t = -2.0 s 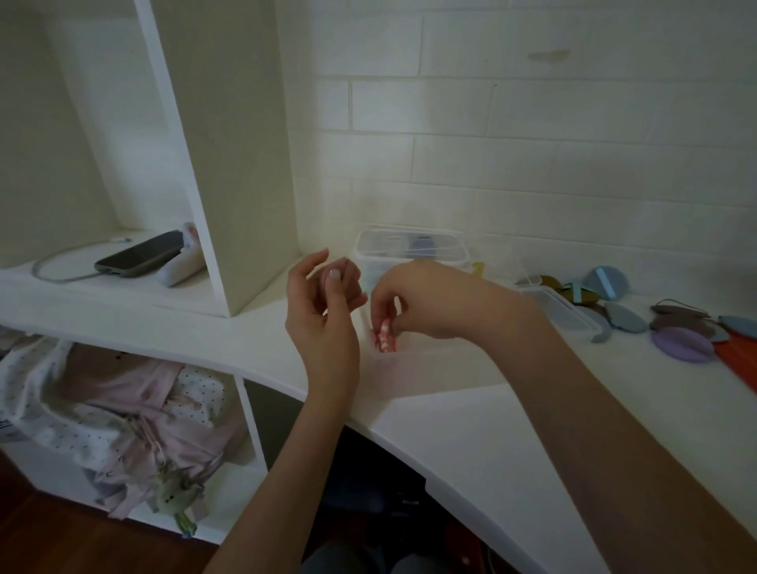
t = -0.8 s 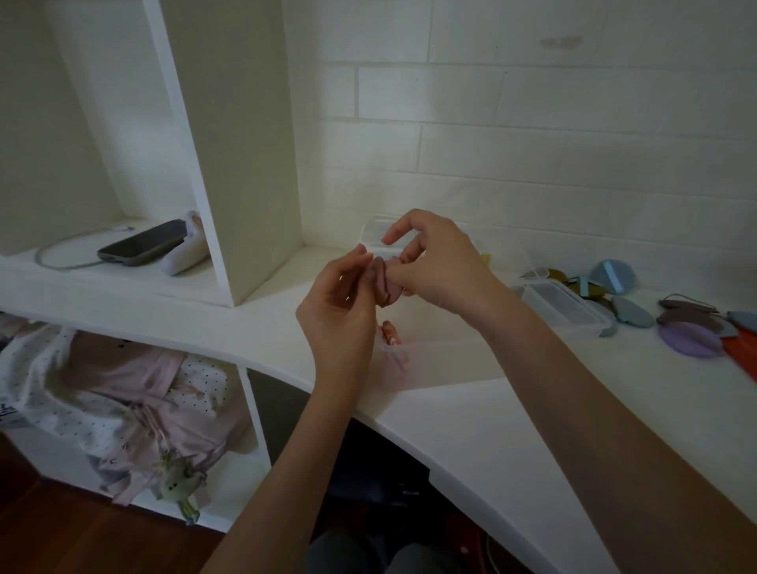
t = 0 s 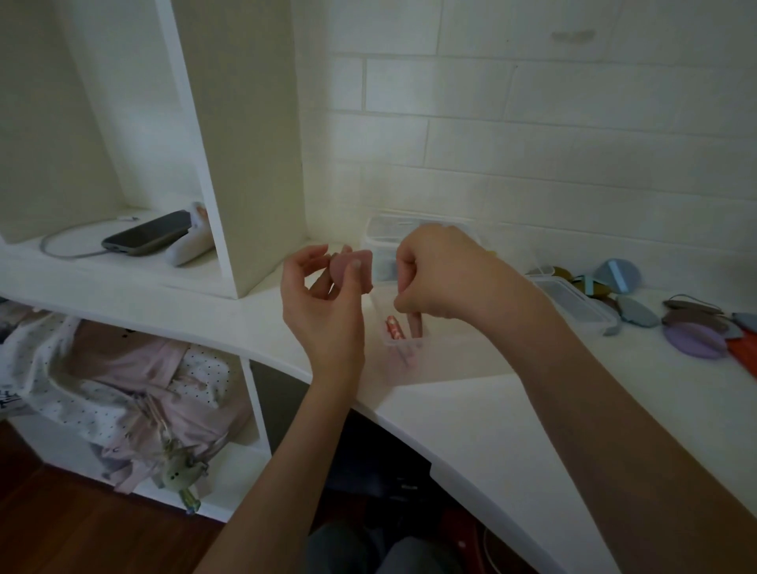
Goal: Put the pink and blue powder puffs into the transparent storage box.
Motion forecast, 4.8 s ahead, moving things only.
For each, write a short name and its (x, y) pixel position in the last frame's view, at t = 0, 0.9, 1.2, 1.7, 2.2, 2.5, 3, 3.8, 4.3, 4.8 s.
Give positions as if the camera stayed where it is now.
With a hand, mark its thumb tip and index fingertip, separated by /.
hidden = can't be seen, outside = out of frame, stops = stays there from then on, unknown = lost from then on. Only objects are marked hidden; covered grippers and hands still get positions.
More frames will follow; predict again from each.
dusty pink powder puff: (414, 320) (409, 331) (409, 333) (408, 337) (408, 341) (412, 342) stops
dusty pink powder puff: (351, 270) (367, 273) (373, 274) (375, 275) (373, 273) (380, 275) (422, 269) (428, 309) (422, 309) (427, 315)
left hand: (354, 263)/(329, 246) (358, 258)/(345, 261) (361, 258)/(350, 260) (364, 259)/(352, 261) (365, 257)/(352, 258) (366, 258)/(356, 259) (382, 275)/(405, 313) (408, 295)/(410, 312) (388, 287)/(410, 302) (409, 325)/(428, 334)
right hand: (403, 297)/(400, 292) (385, 339)/(366, 327) (385, 346)/(381, 335) (387, 344)/(379, 333) (382, 335)/(384, 326) (389, 241)/(398, 239) (426, 255)/(415, 235) (415, 297)/(415, 278) (410, 291)/(406, 279) (416, 296)/(411, 287)

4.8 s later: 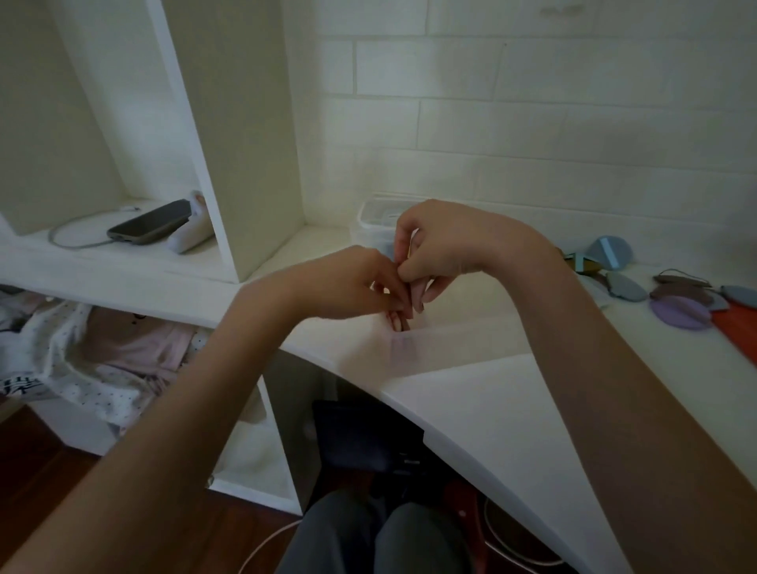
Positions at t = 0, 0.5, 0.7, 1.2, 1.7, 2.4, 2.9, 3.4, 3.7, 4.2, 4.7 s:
transparent compartment storage box: (464, 322) (464, 322) (461, 319) (450, 316) (446, 317) (446, 317) (447, 315) (504, 315) (472, 307) (386, 304) (386, 304)
dusty pink powder puff: (401, 323) (390, 317) (389, 313) (371, 303) (366, 305) hidden hidden hidden hidden (405, 279) (405, 279)
dusty pink powder puff: (416, 292) (420, 294) (408, 296) (383, 293) (372, 300) (369, 301) hidden hidden hidden (432, 263) (432, 263)
left hand: (400, 302)/(418, 310) (394, 309)/(402, 313) (383, 288)/(394, 293) (372, 287)/(379, 290) (361, 282)/(372, 284) (366, 272)/(370, 271) (374, 259)/(370, 269) (437, 266)/(427, 240) (405, 266)/(397, 243) (650, 299)/(638, 282) (567, 280)/(549, 248)
right hand: (406, 274)/(400, 266) (411, 281)/(406, 265) (402, 286)/(395, 269) (384, 276)/(383, 276) (367, 291)/(375, 287) (359, 291)/(365, 288) (425, 244)/(422, 240) (566, 215)/(553, 207) (606, 267)/(591, 255) unknown

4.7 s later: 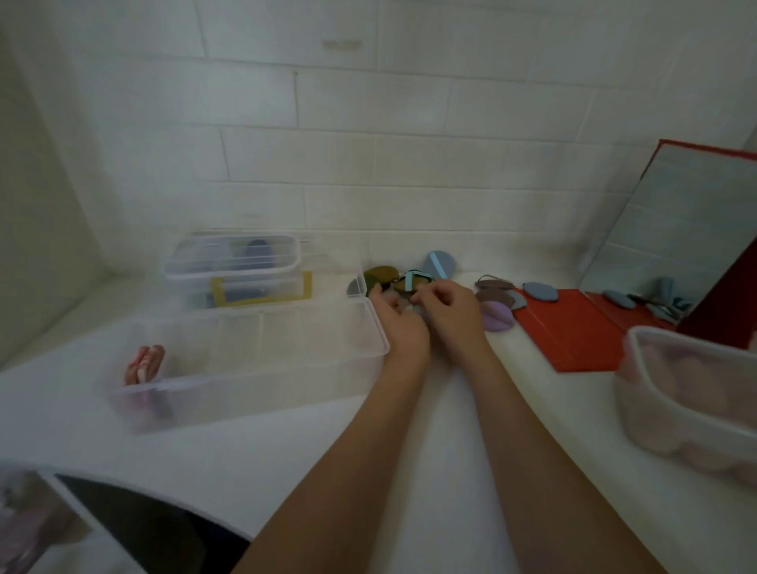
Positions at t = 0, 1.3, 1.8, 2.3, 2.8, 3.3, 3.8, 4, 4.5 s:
blue teardrop puff with ribbon: hidden (417, 278) (414, 273) (418, 253) (402, 253) (392, 255) (400, 254) (406, 257) (423, 259)
gray-blue puff with ribbon: hidden hidden (426, 309) (413, 294) (410, 299) (412, 292) (408, 295) (410, 299) (416, 304)
gray-blue puff with ribbon: hidden hidden hidden (437, 267) (425, 282) (443, 280) (438, 280) (448, 275) (446, 276)
left hand: (398, 303)/(379, 274) (402, 298)/(393, 289) (408, 271)/(407, 284) (413, 269)/(420, 266) (410, 275)/(414, 268) (391, 272)/(399, 265) (395, 269)/(400, 266) (400, 269)/(404, 261) (409, 270)/(417, 266)
right hand: (426, 290)/(425, 299) (430, 295)/(425, 279) (437, 286)/(424, 275) (442, 262)/(433, 254) (431, 271)/(425, 267) (447, 273)/(441, 266) (444, 270)/(440, 265) (455, 265)/(453, 260) (450, 266)/(445, 256)

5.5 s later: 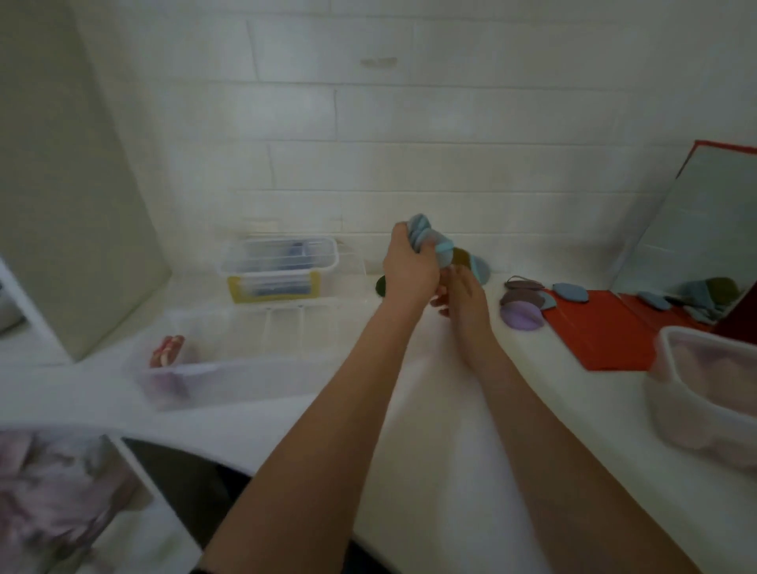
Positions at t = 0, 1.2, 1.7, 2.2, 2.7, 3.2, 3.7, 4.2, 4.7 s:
blue teardrop puff with ribbon: (419, 228) (392, 255) (351, 236) (292, 245) (275, 240) (296, 242) (315, 243) (272, 244) (288, 241)
gray-blue puff with ribbon: hidden hidden (366, 292) (312, 301) (310, 299) (313, 301) (314, 303) hidden hidden
gray-blue puff with ribbon: (439, 249) (410, 279) (375, 257) (320, 262) (303, 258) (318, 262) (323, 273) (336, 309) (296, 353)
round blue powder puff: (427, 241) (399, 268) (360, 247) (304, 253) (282, 255) (299, 257) (299, 249) (284, 258) (303, 260)
light blue puff with ribbon: (478, 269) (479, 267) (425, 243) (337, 304) (326, 330) (320, 341) stops
left hand: (425, 232)/(419, 224) (409, 260)/(399, 258) (372, 236)/(356, 241) (306, 246)/(304, 248) (287, 241)/(281, 244) (312, 247)/(301, 241) (303, 243)/(313, 242) (271, 249)/(272, 240) (290, 247)/(288, 240)
right hand: (447, 266)/(436, 277) (469, 273)/(485, 271) (429, 240)/(436, 232) (343, 304)/(332, 295) (334, 330)/(324, 313) (340, 271)/(353, 261) (333, 271)/(346, 263) (351, 302)/(342, 293) (331, 323)/(331, 317)

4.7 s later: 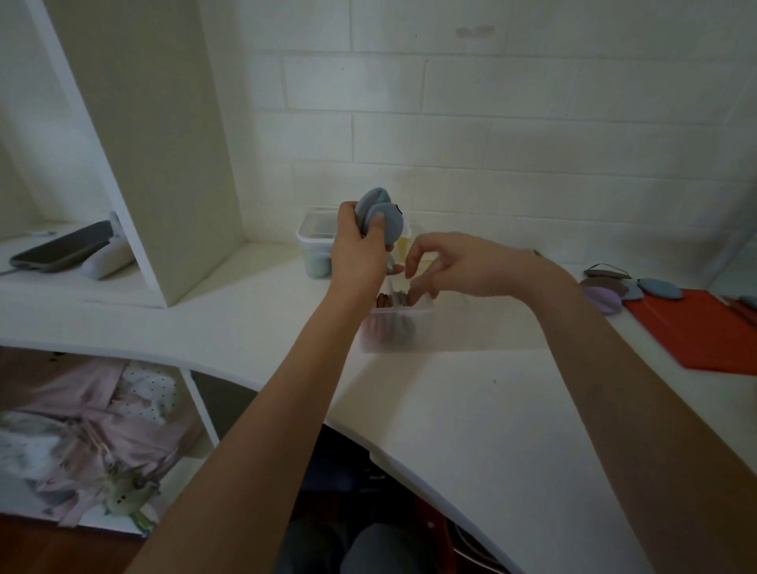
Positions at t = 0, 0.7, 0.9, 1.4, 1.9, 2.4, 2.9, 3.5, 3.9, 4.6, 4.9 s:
blue teardrop puff with ribbon: (373, 204) (388, 211) (382, 211) (379, 222) (369, 224) (368, 224) (368, 223) (365, 212) (362, 219) (380, 261) (371, 257)
gray-blue puff with ribbon: hidden (391, 260) (389, 259) hidden hidden hidden (374, 268) (373, 259) (404, 262) (400, 285) (389, 287)
round blue powder puff: (386, 222) (423, 233) (414, 255) (396, 266) (380, 299) (371, 309) (367, 325) stops
left hand: (374, 210)/(372, 204) (377, 206)/(389, 210) (370, 212)/(378, 208) (363, 222)/(372, 225) (350, 226)/(359, 221) (351, 227)/(359, 222) (351, 228)/(362, 228) (354, 218)/(363, 219) (351, 229)/(360, 220) (370, 251)/(378, 267) (356, 252)/(357, 267)
right hand: (409, 288)/(410, 281) (428, 238)/(436, 225) (418, 259)/(409, 253) (415, 262)/(397, 266) (393, 293)/(376, 300) (389, 287)/(367, 293) (379, 246)/(396, 248) (362, 281)/(373, 246) (416, 256)/(385, 251) (402, 268)/(395, 256) (387, 265)/(387, 250)

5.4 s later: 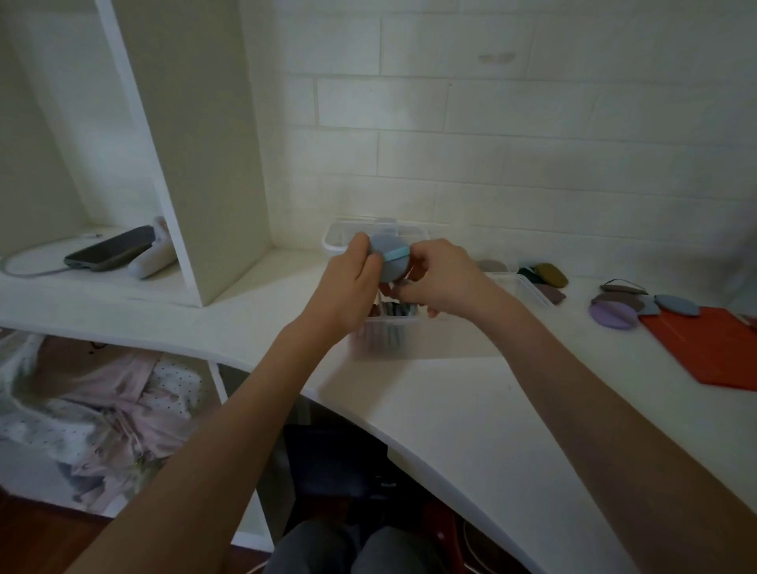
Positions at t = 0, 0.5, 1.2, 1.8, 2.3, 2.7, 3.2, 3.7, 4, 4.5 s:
blue teardrop puff with ribbon: (389, 257) (391, 253) (435, 252) (435, 261) (412, 271) (410, 270) (410, 265) (410, 266) (411, 257) (398, 265)
gray-blue puff with ribbon: (400, 296) (394, 313) (406, 307) (403, 296) (394, 301) (396, 312) (398, 308) (397, 310) (390, 315) (391, 316)
left hand: (374, 249)/(372, 261) (380, 259)/(381, 265) (395, 319)/(384, 316) (393, 305)/(388, 303) (386, 302)/(397, 281) (393, 295)/(391, 288) (393, 312)/(394, 295) (390, 320)/(382, 294) (374, 330)/(374, 284) (378, 310)/(364, 296)
right hand: (386, 289)/(392, 275) (391, 276)/(393, 259) (428, 240)/(430, 239) (431, 253)/(433, 251) (403, 264)/(410, 260) (408, 251)/(411, 256) (410, 248)/(411, 248) (402, 245)/(413, 250) (407, 238)/(414, 242) (395, 245)/(402, 248)

